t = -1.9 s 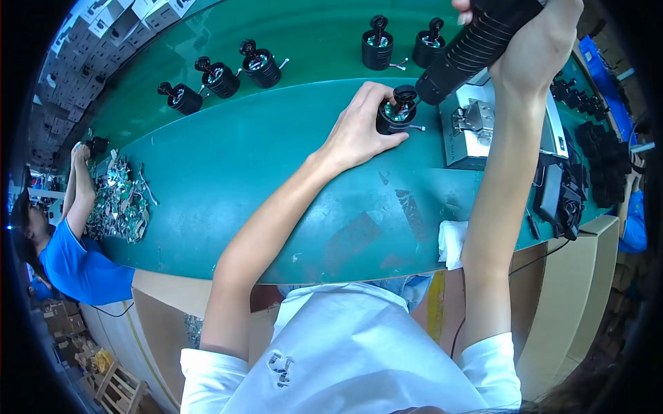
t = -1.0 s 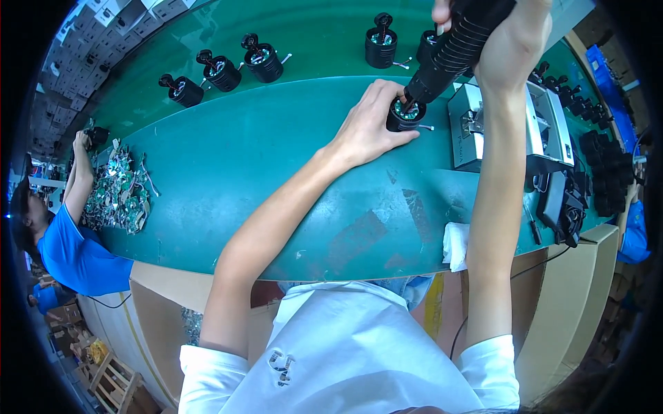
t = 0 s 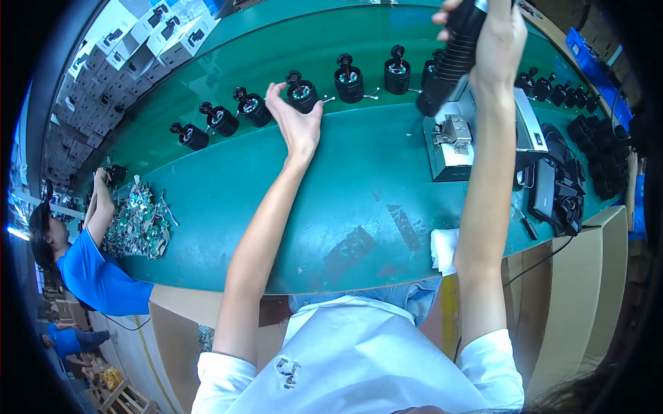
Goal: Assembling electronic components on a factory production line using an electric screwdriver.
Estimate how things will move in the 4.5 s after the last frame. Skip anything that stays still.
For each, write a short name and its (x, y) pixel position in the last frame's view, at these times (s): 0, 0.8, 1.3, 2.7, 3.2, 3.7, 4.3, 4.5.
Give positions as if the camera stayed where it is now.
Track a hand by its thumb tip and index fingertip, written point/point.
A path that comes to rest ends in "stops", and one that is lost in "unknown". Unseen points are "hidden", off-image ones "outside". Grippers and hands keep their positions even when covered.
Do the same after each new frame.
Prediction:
black electric screwdriver: (454, 57) (461, 53) (409, 72) (408, 65) (367, 78) (370, 72) (455, 62) (455, 59)
black cylindrical housing with wires: (301, 95) (269, 104) stops
black cylindrical housing with wires: (349, 83) (366, 109) (378, 136) (370, 132) (363, 136) (369, 132) (296, 94) (296, 94)
black cylindrical housing with wires: (397, 76) (397, 76) (397, 76) (397, 76) (397, 76) (397, 76) (397, 76) (363, 76)
left hand: (319, 105)/(292, 87) (374, 122)/(361, 94) (378, 152)/(379, 124) (371, 147)/(362, 119) (365, 151)/(356, 123) (369, 143)/(361, 115) (347, 96)/(319, 70) (376, 88)/(351, 61)
right hand: outside outside outside outside outside/(383, 2) outside outside outside

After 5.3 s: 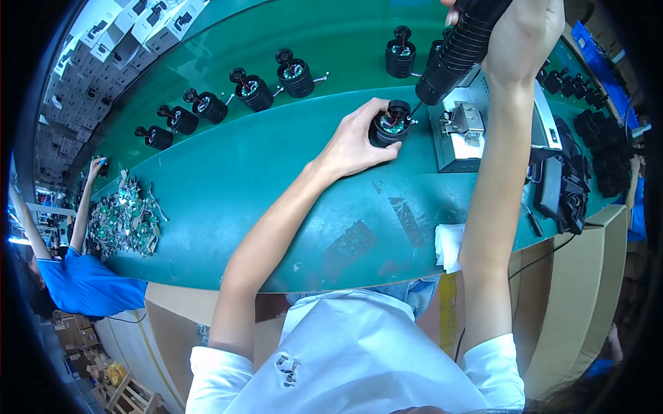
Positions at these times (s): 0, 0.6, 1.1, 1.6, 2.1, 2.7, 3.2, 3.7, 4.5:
black electric screwdriver: (459, 50) (432, 48) (424, 50) (438, 73) (435, 64) (498, 56) (496, 53) (494, 55) (480, 58)
black cylindrical housing with wires: (390, 126) (388, 127) (390, 126) (395, 138) (396, 120) (390, 131) (386, 126) (387, 126) (370, 116)
left hand: (393, 145)/(390, 111) (388, 145)/(385, 110) (392, 146)/(388, 114) (400, 152)/(404, 130) (403, 138)/(399, 115) (391, 153)/(392, 119) (389, 147)/(378, 110) (390, 150)/(380, 110) (373, 135)/(359, 103)

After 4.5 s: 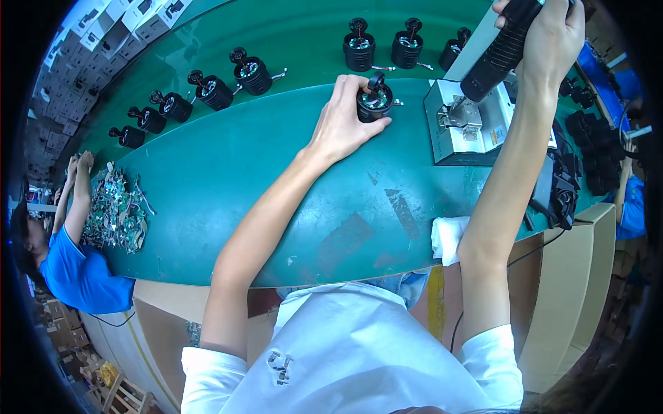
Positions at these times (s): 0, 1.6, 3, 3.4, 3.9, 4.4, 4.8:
black electric screwdriver: (501, 50) (424, 42) (552, 47) (507, 47) (448, 43) (458, 43) (485, 43)
black cylindrical housing with wires: (374, 101) (373, 115) (244, 72) stops
black cylindrical housing with wires: (358, 51) (358, 51) (359, 46) (401, 121) (385, 121) (383, 120) (375, 117)
left hand: (381, 121)/(368, 86) (379, 134)/(365, 104) (378, 66)/(354, 38) (403, 146)/(399, 111) (387, 144)/(383, 109) (386, 142)/(383, 108) (380, 142)/(369, 106)

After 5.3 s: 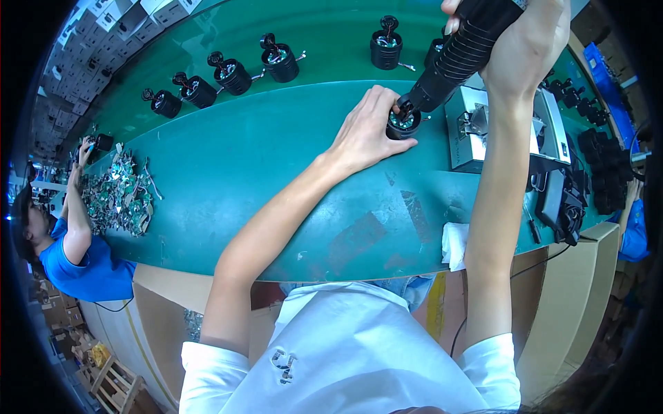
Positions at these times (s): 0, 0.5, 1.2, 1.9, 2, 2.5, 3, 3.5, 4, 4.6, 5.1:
black electric screwdriver: (462, 54) (450, 56) (572, 82) (598, 88) (583, 81) (513, 56) (494, 51) (481, 52) (480, 51) (458, 52) (523, 64)
black cylindrical housing with wires: (403, 121) (401, 121) (327, 52) (274, 63) stops
black cylindrical housing with wires: (386, 49) (386, 49) (386, 49) (409, 68) (415, 96) (417, 117) (409, 119) (405, 118) stops
left hand: (406, 140)/(397, 107) (405, 139)/(394, 103) (351, 67)/(323, 39) (427, 89)/(412, 52) (432, 110)/(423, 73) (426, 137)/(427, 105) (415, 136)/(415, 102) (406, 137)/(405, 103) (400, 138)/(397, 105) (402, 138)/(400, 106) (401, 144)/(403, 107)

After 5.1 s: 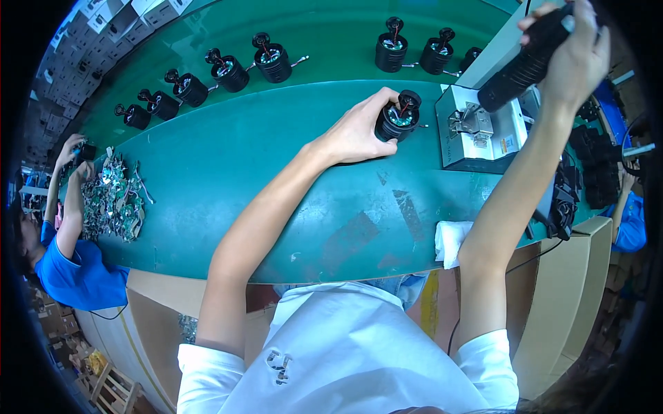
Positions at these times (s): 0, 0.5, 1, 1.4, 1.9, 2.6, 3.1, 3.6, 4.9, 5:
black electric screwdriver: (523, 64) (469, 54) (439, 60) (468, 56) (556, 74) (589, 89) (548, 75) (503, 58) (552, 68) (556, 70)
black cylindrical housing with wires: (397, 119) (399, 115) (392, 118) (403, 114) (335, 54) (295, 55) stops
black cylindrical housing with wires: (391, 52) (391, 52) (391, 52) (391, 52) (391, 52) (397, 83) (408, 120) (414, 120) stops
left hand: (398, 144)/(399, 106) (402, 137)/(397, 102) (396, 139)/(390, 106) (403, 129)/(396, 95) (366, 62)/(337, 24) (437, 105)/(420, 76) (438, 123)/(431, 112) (428, 118)/(425, 108) (437, 123)/(430, 104) (433, 130)/(420, 111)

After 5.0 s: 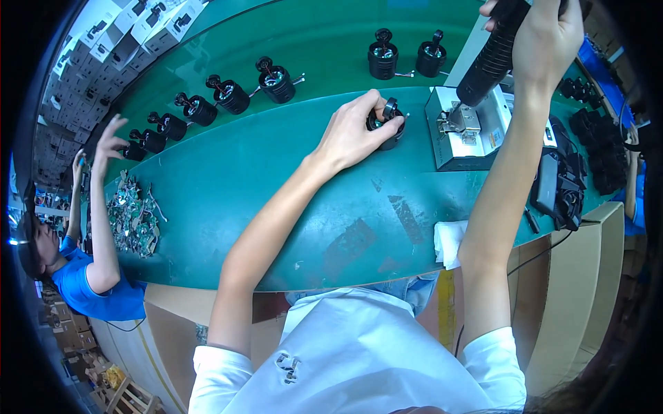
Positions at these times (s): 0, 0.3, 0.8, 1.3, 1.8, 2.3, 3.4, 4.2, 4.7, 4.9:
black electric screwdriver: (493, 54) (473, 57) (409, 57) (391, 65) (501, 51) (510, 55) (427, 60) (440, 57) (447, 56) (414, 59)
black cylindrical housing with wires: (387, 126) (382, 128) (374, 127) (368, 128) (320, 79) (278, 88) stops
black cylindrical housing with wires: (382, 60) (382, 60) (382, 60) (382, 60) (382, 60) (382, 60) (383, 130) (380, 131) (368, 128) (370, 128)
left hand: (393, 137)/(381, 121) (388, 149)/(376, 120) (376, 147)/(366, 120) (370, 146)/(360, 121) (339, 96)/(315, 81) (385, 76)/(359, 49) (390, 149)/(388, 120) (387, 149)/(384, 117) (377, 152)/(368, 120) (378, 146)/(364, 115)

